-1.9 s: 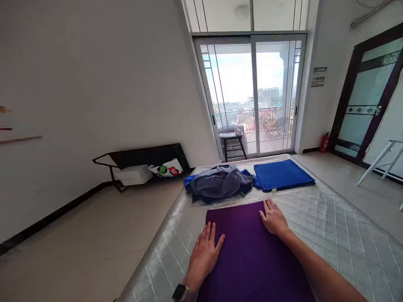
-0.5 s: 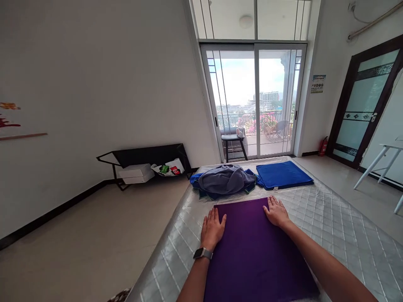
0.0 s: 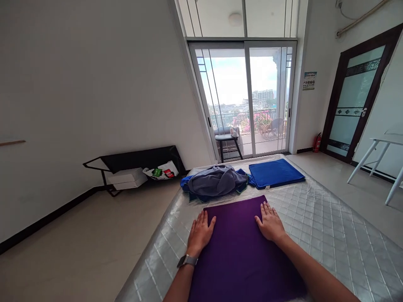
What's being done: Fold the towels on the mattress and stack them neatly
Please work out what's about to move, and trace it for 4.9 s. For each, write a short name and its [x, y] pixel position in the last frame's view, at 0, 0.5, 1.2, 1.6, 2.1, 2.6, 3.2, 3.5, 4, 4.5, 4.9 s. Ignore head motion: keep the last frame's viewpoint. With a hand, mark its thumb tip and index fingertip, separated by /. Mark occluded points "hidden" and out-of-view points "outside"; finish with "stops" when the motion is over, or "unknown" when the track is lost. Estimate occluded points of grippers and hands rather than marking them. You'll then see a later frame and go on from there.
left hand: [214, 218]/[206, 211] [259, 223]/[256, 212] [218, 233]/[208, 223] [219, 233]/[211, 222] [271, 245]/[264, 227] [209, 274]/[202, 253] [220, 270]/[213, 250] [277, 272]/[269, 249] [208, 296]/[203, 267] [208, 295]/[199, 270] [264, 246]/[257, 228]
right hand: [256, 216]/[262, 204] [257, 216]/[261, 204] [257, 215]/[262, 203] [261, 233]/[266, 218] [265, 238]/[265, 221] [262, 235]/[265, 219] [271, 269]/[274, 243] [271, 269]/[273, 244] [271, 271]/[273, 244] [260, 238]/[265, 221] [262, 238]/[265, 222]

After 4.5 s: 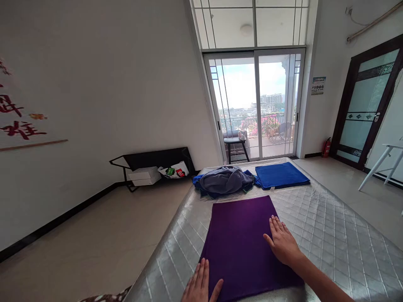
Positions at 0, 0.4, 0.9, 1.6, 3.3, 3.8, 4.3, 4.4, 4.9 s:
purple towel: [247, 240] [247, 240] [247, 240] [247, 240] [246, 232] [263, 238] [302, 230] [305, 224] [310, 209]
left hand: [215, 280]/[207, 258] [266, 240]/[260, 225] [220, 247]/[213, 232] [221, 247]/[215, 233] unknown
right hand: [262, 233]/[267, 219] [264, 234]/[268, 220] [264, 233]/[269, 220] [260, 204]/[262, 197] [269, 195]/[269, 195] [291, 194]/[289, 193] [353, 185]/[347, 181] [359, 181]/[353, 178] [348, 158]/[345, 159]

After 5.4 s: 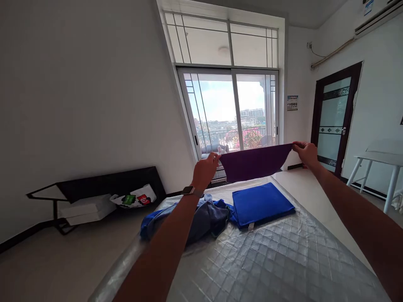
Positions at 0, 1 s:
purple towel: [255, 164] [261, 202]
right hand: [292, 146]/[290, 144] [296, 209]/[293, 208]

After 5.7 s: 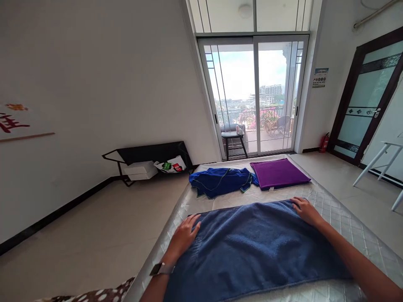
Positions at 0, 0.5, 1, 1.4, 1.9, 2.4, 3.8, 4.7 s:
left hand: [198, 223]/[200, 217] [202, 227]/[198, 216] [205, 223]/[204, 214] [211, 229]/[208, 217] [215, 233]/[208, 217] [213, 229]/[208, 216] [206, 224]/[200, 213] [204, 224]/[200, 214]
right hand: [293, 204]/[288, 200] [291, 205]/[290, 198] [277, 205]/[277, 196] [239, 226]/[237, 214] [263, 214]/[260, 206] [289, 207]/[289, 200] [268, 204]/[266, 196] [301, 203]/[302, 196]

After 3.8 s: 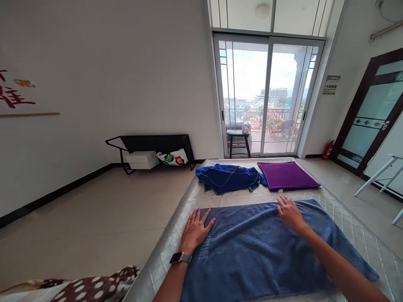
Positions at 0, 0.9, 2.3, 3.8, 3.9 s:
left hand: [214, 219]/[208, 208] [212, 219]/[208, 208] [210, 221]/[206, 209] [203, 269]/[204, 248] [202, 274]/[203, 252]
right hand: [278, 205]/[275, 197] [310, 207]/[311, 200] [311, 224]/[312, 217] [328, 250]/[319, 233] [327, 251]/[318, 235]

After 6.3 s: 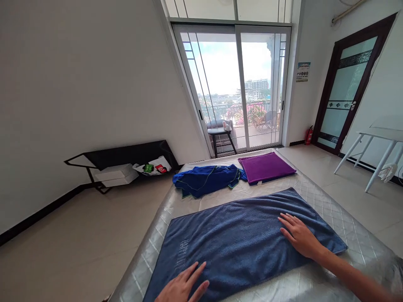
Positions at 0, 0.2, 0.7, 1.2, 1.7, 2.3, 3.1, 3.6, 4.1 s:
left hand: [203, 281]/[207, 261] [218, 228]/[218, 218] [218, 222]/[215, 209] [246, 212]/[246, 201] [250, 214]/[248, 202] [217, 217]/[215, 208] [200, 215]/[197, 210] [349, 262]/[335, 252] [346, 254]/[349, 254]
right hand: [280, 226]/[274, 215] [279, 196]/[275, 191] [280, 195]/[279, 187] [258, 206]/[255, 197] [284, 195]/[283, 187] [285, 194]/[284, 186] [285, 193]/[285, 186] [285, 190]/[285, 186] [293, 185]/[291, 186]

